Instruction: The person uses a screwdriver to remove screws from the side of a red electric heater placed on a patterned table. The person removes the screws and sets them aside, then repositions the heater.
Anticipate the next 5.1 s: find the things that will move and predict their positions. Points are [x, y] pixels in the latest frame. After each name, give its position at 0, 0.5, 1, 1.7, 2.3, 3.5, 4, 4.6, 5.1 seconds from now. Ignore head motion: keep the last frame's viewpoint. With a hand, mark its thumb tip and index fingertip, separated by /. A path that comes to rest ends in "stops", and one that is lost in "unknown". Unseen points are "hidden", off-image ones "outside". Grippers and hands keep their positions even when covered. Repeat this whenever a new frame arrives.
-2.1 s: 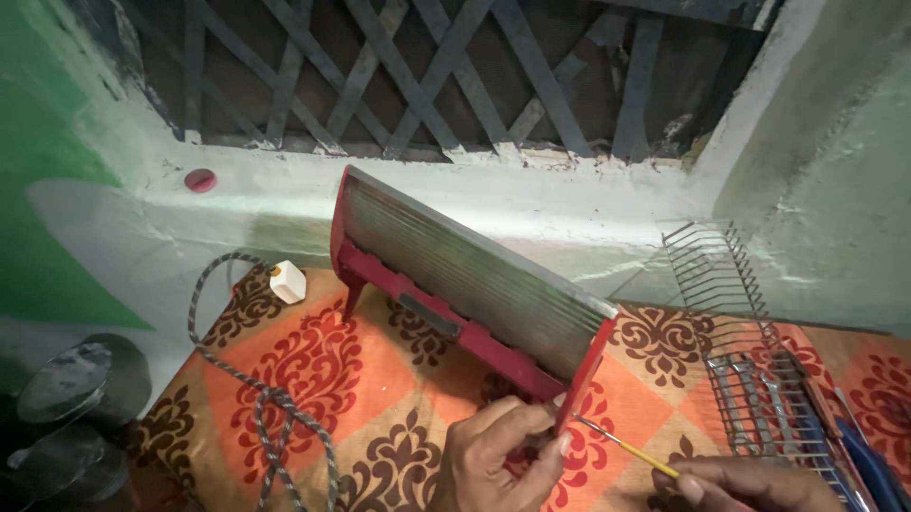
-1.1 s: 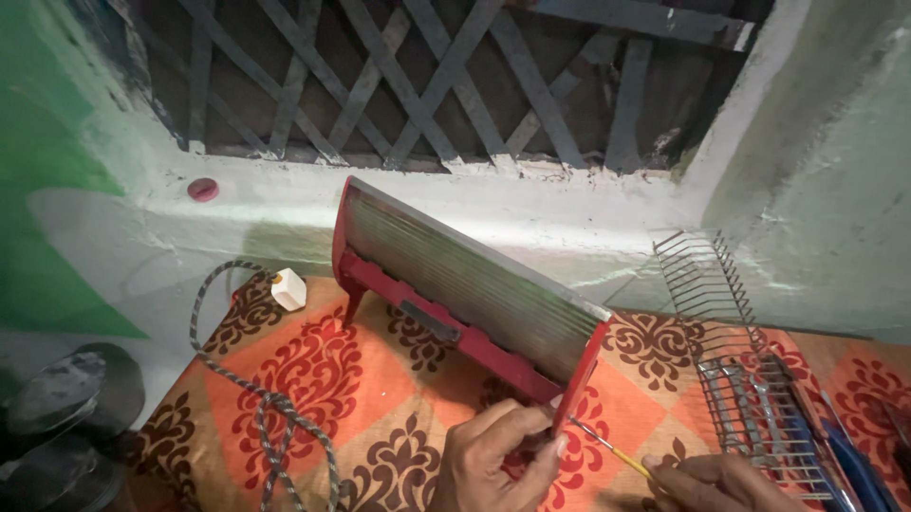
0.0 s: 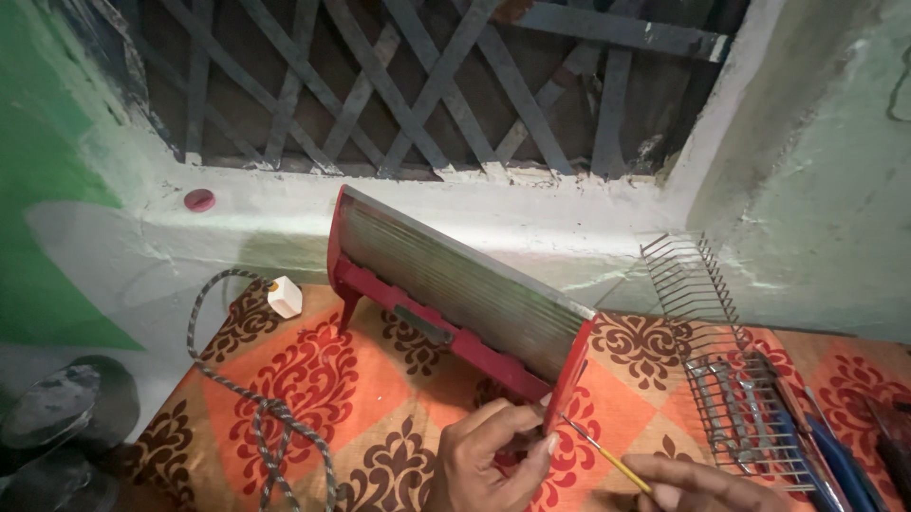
screwdriver with yellow shaft: [635, 478] [625, 461] [625, 466] [625, 473] [633, 458] [635, 479] [639, 481] stops
left hand: [549, 439]/[553, 403] [552, 441]/[558, 404] [550, 440]/[555, 405] [550, 439]/[554, 405] [520, 389]/[504, 373] [530, 398]/[537, 392] [532, 397]/[536, 393] [534, 392]/[540, 388] [534, 397]/[542, 397]
right hand: [678, 505]/[650, 468] [647, 489]/[627, 450] unknown

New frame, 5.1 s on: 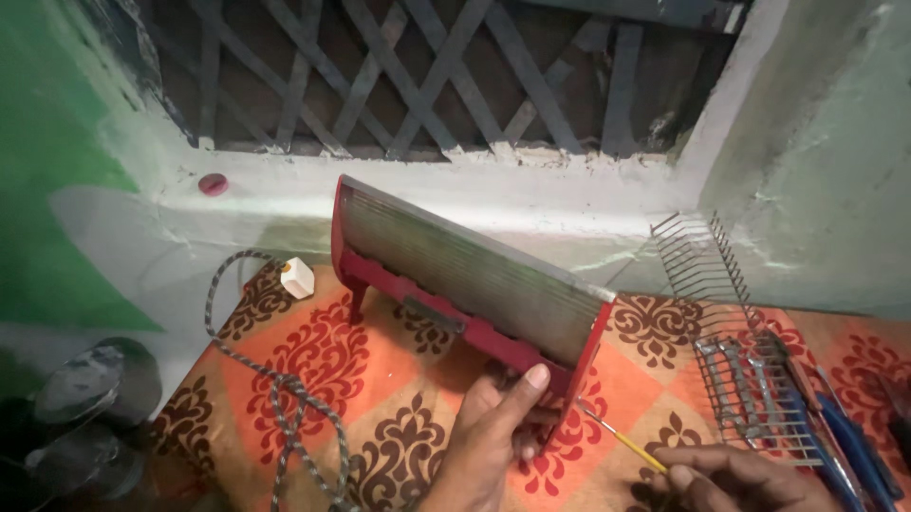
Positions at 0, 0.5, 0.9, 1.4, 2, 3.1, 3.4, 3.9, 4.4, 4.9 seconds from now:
screwdriver with yellow shaft: [648, 458] [654, 451] [650, 451] [651, 455] [642, 439] [661, 449] [655, 446] [644, 439] [656, 437] [658, 435]
left hand: [538, 372]/[546, 372] [541, 366]/[546, 378] [540, 367]/[550, 374] [542, 369]/[562, 389] [543, 367]/[559, 384] [541, 358]/[534, 378] [543, 361]/[538, 381] [547, 363]/[554, 382] [544, 362]/[546, 381] [549, 364]/[557, 379]
right hand: [681, 466]/[675, 455] [695, 473]/[684, 456] [692, 471]/[681, 455] [692, 472]/[679, 461] [685, 475]/[671, 450] [708, 465]/[678, 453] [696, 472]/[673, 450] [693, 501]/[679, 456] [693, 481]/[673, 445] [684, 445]/[674, 461]

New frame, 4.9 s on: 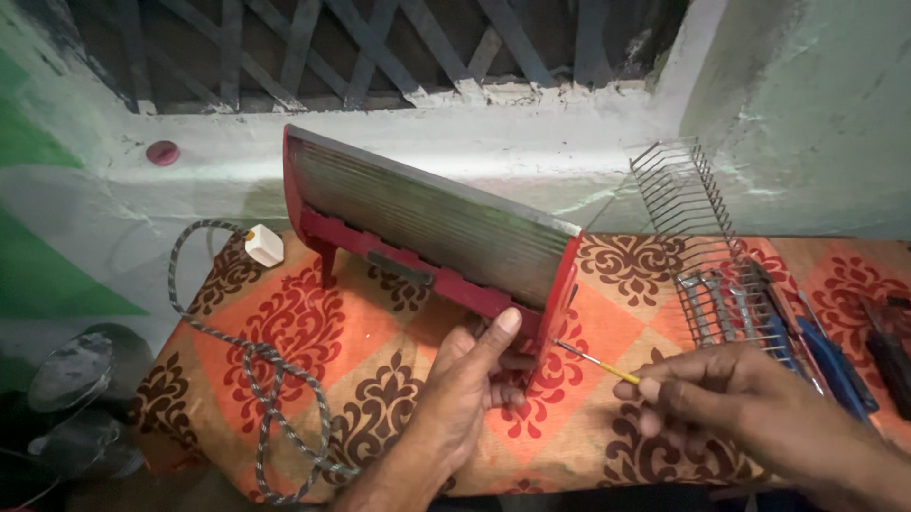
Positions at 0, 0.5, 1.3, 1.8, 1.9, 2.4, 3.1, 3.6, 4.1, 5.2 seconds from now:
screwdriver with yellow shaft: [626, 377] [625, 370] [616, 381] [627, 392] [630, 394] [638, 409] [617, 369] [615, 368] hidden [626, 349]
right hand: [651, 385]/[643, 401] [649, 402]/[638, 374] [635, 412]/[639, 386] [586, 377]/[591, 385] [583, 369]/[585, 380] [576, 364]/[581, 379] [571, 366]/[584, 362] [575, 361]/[583, 369] [580, 371]/[584, 353] [581, 338]/[585, 327]

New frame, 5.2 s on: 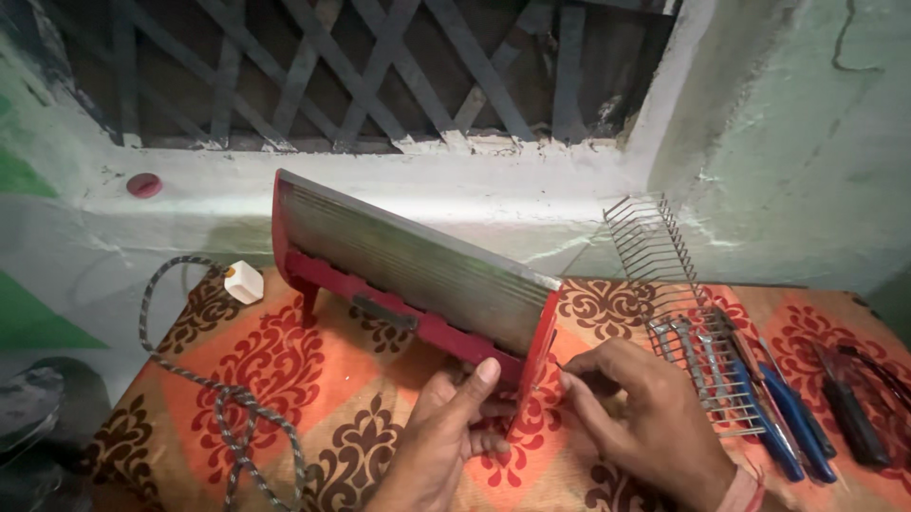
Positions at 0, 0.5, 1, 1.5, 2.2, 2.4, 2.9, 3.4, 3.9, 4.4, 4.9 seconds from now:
red electric heater: [408, 279] [417, 279] [416, 278] [410, 270] [418, 257] [416, 268] stops
screwdriver with yellow shaft: [612, 398] [607, 407] [601, 400] [607, 397] [615, 392] [617, 391] [629, 399] [641, 407] [624, 406] [613, 397] [612, 403]
left hand: [490, 363]/[500, 374] [495, 364]/[504, 371] [493, 366]/[507, 364] [488, 359]/[499, 366] [492, 353]/[510, 357] [490, 356]/[500, 370] [488, 354]/[502, 377] [448, 354]/[457, 361] [428, 348]/[436, 360] [443, 354]/[445, 354] [435, 347]/[437, 348]
right hand: [569, 386]/[573, 375] [549, 400]/[550, 395] [549, 400]/[552, 389] [550, 393]/[554, 385] [561, 391]/[569, 371] [578, 381]/[595, 351] [522, 420]/[539, 387] [595, 378]/[623, 362] [583, 395]/[604, 373] [568, 401]/[589, 376] [579, 396]/[600, 369]

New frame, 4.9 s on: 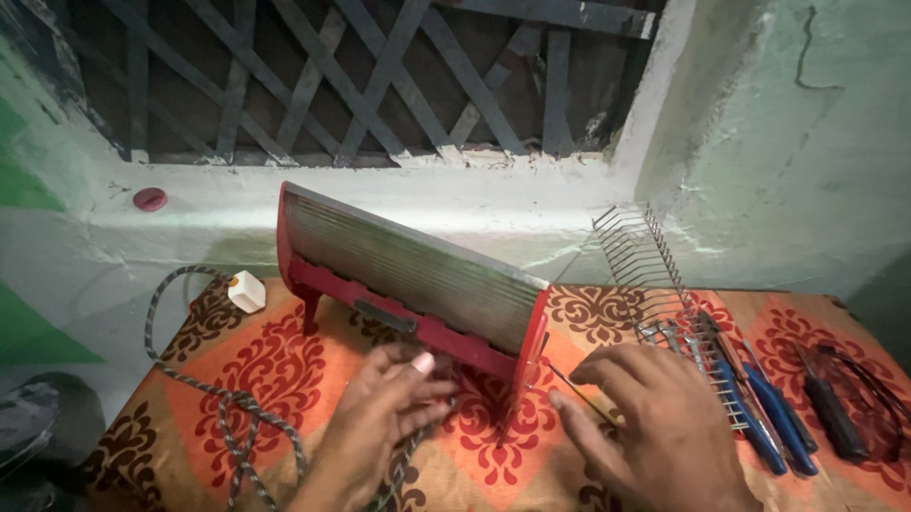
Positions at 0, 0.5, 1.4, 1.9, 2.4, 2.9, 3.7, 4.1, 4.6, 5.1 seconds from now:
screwdriver with yellow shaft: [594, 408] [593, 406] [567, 382] [567, 380] [566, 380] [566, 381] [564, 384] [562, 383] [565, 374] [568, 390]
left hand: [423, 359]/[426, 361] [390, 368]/[397, 365] [424, 397]/[419, 381] [449, 425]/[434, 406] [449, 436]/[434, 411] [449, 436]/[438, 417] [446, 441]/[437, 421] [447, 439]/[436, 422] [443, 434]/[435, 422] [447, 430]/[433, 428]
right hand: [562, 402]/[581, 376] [559, 415]/[574, 391] [547, 430]/[554, 410] [539, 438]/[549, 427] [542, 439]/[548, 423] [542, 439]/[547, 423] [541, 441]/[546, 424] [539, 441]/[549, 431] [548, 440]/[556, 432] [550, 439]/[559, 429]

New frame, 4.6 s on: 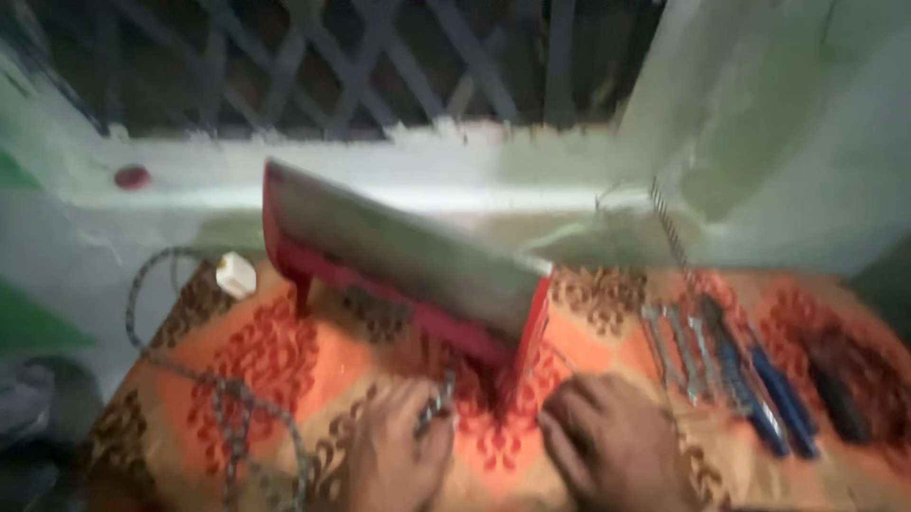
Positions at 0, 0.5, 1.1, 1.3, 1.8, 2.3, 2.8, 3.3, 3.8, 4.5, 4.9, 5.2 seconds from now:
screwdriver with yellow shaft: [567, 364] [570, 378] [571, 378] [570, 377] [570, 379] stops

